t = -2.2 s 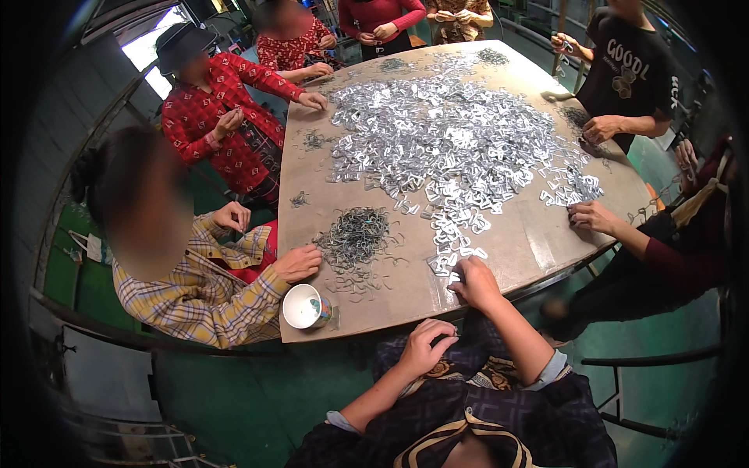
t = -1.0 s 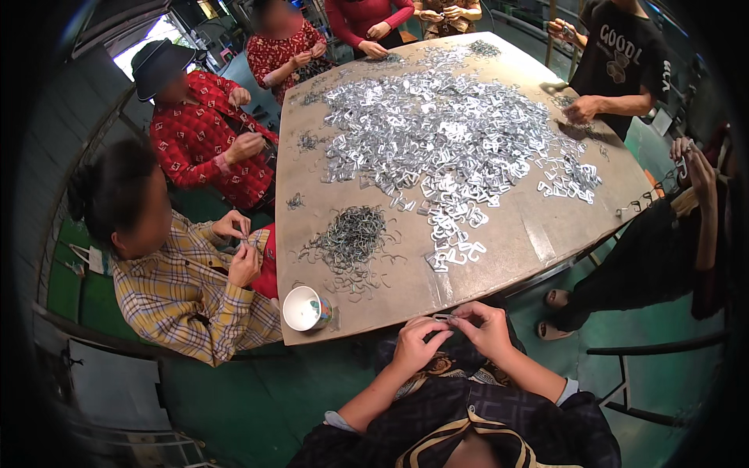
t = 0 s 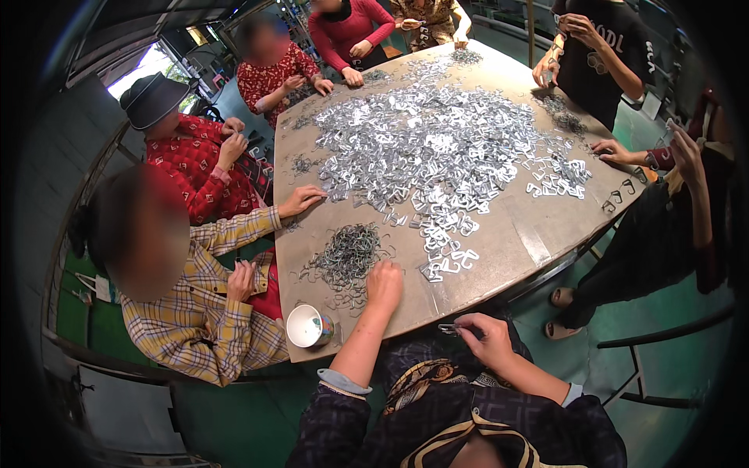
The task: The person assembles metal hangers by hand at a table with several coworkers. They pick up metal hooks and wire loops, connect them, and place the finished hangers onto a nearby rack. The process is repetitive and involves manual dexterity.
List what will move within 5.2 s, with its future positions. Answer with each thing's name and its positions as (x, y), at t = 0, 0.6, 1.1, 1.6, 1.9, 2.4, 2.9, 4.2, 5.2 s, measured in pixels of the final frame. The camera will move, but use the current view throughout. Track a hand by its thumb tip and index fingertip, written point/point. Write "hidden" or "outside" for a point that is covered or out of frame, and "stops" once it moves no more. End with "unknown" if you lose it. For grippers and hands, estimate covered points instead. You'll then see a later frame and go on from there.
flat silver metal hook: (466, 257) (466, 257) (466, 257) (469, 258) (465, 281) (449, 320) hidden hidden hidden
left hand: (393, 273)/(396, 269) (442, 333)/(439, 328) (446, 335)/(444, 332) (448, 344)/(446, 339) (451, 342)/(448, 339) (452, 340)/(447, 337) (423, 307)/(423, 301) (419, 262)/(422, 255) (377, 262)/(372, 252)
right hand: (459, 330)/(459, 322) (456, 332)/(457, 313) (462, 329)/(461, 312) (471, 265)/(474, 250) (470, 283)/(474, 276) (457, 323)/(459, 319) (464, 330)/(466, 325) (459, 344)/(460, 340) (458, 344)/(459, 339)

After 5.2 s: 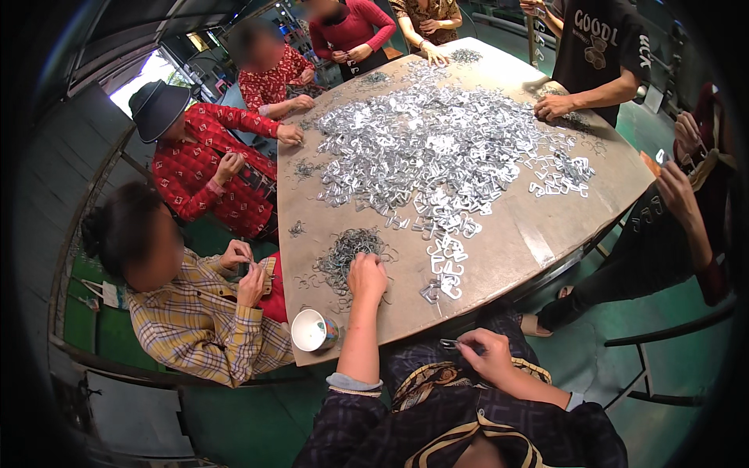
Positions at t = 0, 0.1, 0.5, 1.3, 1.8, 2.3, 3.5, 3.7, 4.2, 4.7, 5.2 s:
flat silver metal hook: hidden hidden hidden hidden hidden hidden (428, 293) (428, 293) (429, 294) (440, 289) (440, 317)
left hand: (380, 265)/(375, 255) (374, 258)/(365, 246) (366, 256)/(358, 245) (388, 255)/(393, 249) (378, 247)/(380, 244) (380, 232)/(381, 234) (447, 346)/(443, 341) (447, 346)/(443, 342) (448, 349)/(445, 344) (453, 346)/(450, 342) (451, 337)/(448, 333)
right hand: (460, 345)/(461, 341) (460, 345)/(461, 340) (460, 346)/(461, 341) (453, 354)/(455, 349) (452, 354)/(453, 350) (452, 354)/(453, 349) (459, 344)/(456, 327) (463, 319)/(461, 305) (429, 303)/(432, 292) (447, 291)/(450, 288) (453, 320)/(455, 316)

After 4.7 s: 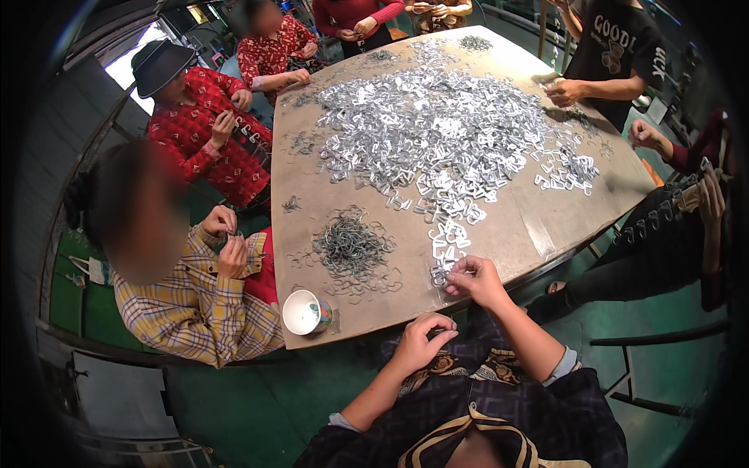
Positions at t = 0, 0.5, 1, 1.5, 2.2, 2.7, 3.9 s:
bunch of linked metal hooks and wire loops: (452, 328) (450, 317) (448, 312) (451, 314) (450, 315) (450, 318) (444, 313)
flat silver metal hook: (442, 275) (443, 304) hidden hidden hidden hidden hidden
flat silver metal hook: hidden (436, 275) (436, 275) (436, 275) (436, 275) (436, 275) (437, 305)
left hand: (452, 334)/(449, 329) (450, 325)/(447, 320) (415, 303)/(415, 295) (398, 278)/(399, 276) (442, 322)/(437, 317) stops
right hand: (447, 277)/(451, 274) (453, 307)/(456, 304) (458, 315)/(463, 310) (460, 320)/(465, 315) (457, 320)/(461, 313) (459, 311)/(462, 303) (450, 311)/(450, 308)

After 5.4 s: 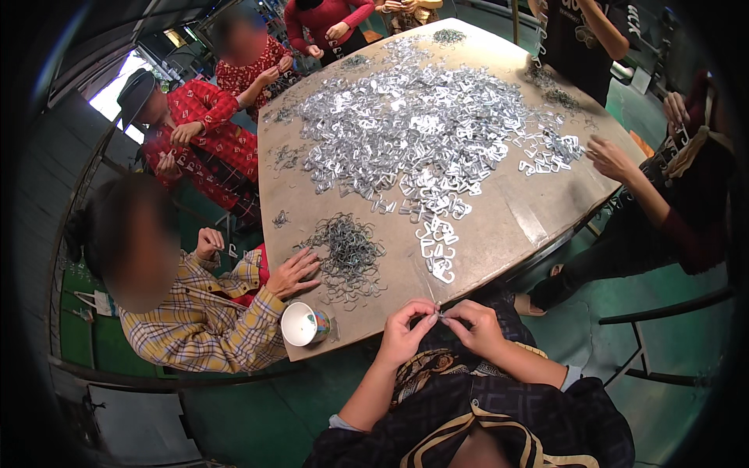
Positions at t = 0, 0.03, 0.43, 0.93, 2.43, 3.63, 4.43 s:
left hand: (432, 318)/(433, 314) (432, 318)/(433, 314) (436, 324)/(438, 320) (438, 326)/(439, 322) (371, 275)/(375, 267) (401, 274)/(400, 278) (426, 314)/(419, 310)
right hand: (446, 321)/(447, 316) (447, 321)/(447, 316) (434, 278)/(439, 264) (448, 258)/(444, 251) (447, 316)/(444, 308) (445, 322)/(439, 310) (450, 318)/(447, 296)

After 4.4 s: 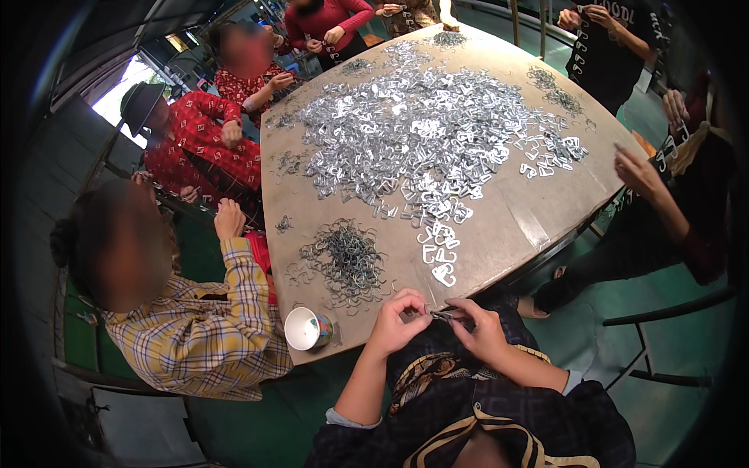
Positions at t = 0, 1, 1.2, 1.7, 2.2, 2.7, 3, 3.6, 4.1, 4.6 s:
bunch of linked metal hooks and wire loops: (441, 315) (446, 327) (448, 329) (451, 325) (451, 318) (445, 315) (443, 317) (440, 322) stops
flat silver metal hook: (444, 275) (441, 275) (440, 273) (445, 305) (444, 311) hidden hidden hidden hidden hidden
left hand: (427, 319)/(420, 315) (444, 332)/(438, 331) (445, 333)/(440, 333) (449, 331)/(445, 328) (452, 330)/(447, 326) (407, 309)/(406, 303) (399, 299)/(400, 292) (386, 294)/(384, 292) (389, 290)/(389, 282) (392, 285)/(392, 271)
right hand: (451, 323)/(448, 302) (452, 286)/(446, 270) (448, 282)/(450, 270) (454, 305)/(452, 299) (458, 314)/(455, 306) (457, 319)/(456, 310) (456, 321)/(454, 313) (453, 325)/(451, 317) stops

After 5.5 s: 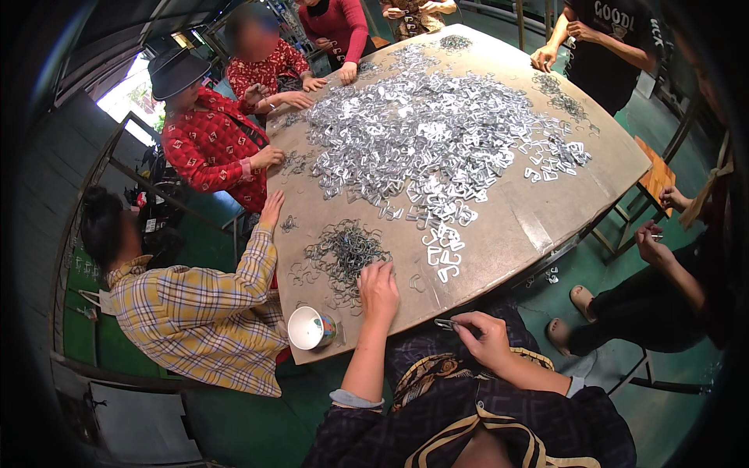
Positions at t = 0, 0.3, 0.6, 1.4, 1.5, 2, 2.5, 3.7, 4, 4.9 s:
flat silver metal hook: (447, 273) (447, 273) (447, 273) (447, 273) (447, 273) (447, 273) (447, 273) (443, 299) (442, 307) hidden
thin dark wire loop: hidden hidden hidden (417, 279) (419, 289) (447, 315) hidden hidden hidden hidden
left hand: (390, 277)/(389, 264) (402, 283)/(399, 275) (408, 283)/(405, 280) (407, 280)/(405, 281) (415, 294)/(413, 294) (445, 325)/(441, 322) (441, 328)/(440, 325) (451, 324)/(444, 323) (450, 323)/(443, 321) (394, 271)/(392, 267)
right hand: (457, 327)/(455, 319) (457, 328)/(455, 319) (456, 328)/(454, 320) (460, 325)/(461, 309) (460, 325)/(462, 308) (454, 328)/(455, 310) (456, 328)/(455, 306) (456, 301)/(451, 291) (456, 313)/(451, 299) (461, 320)/(458, 304)

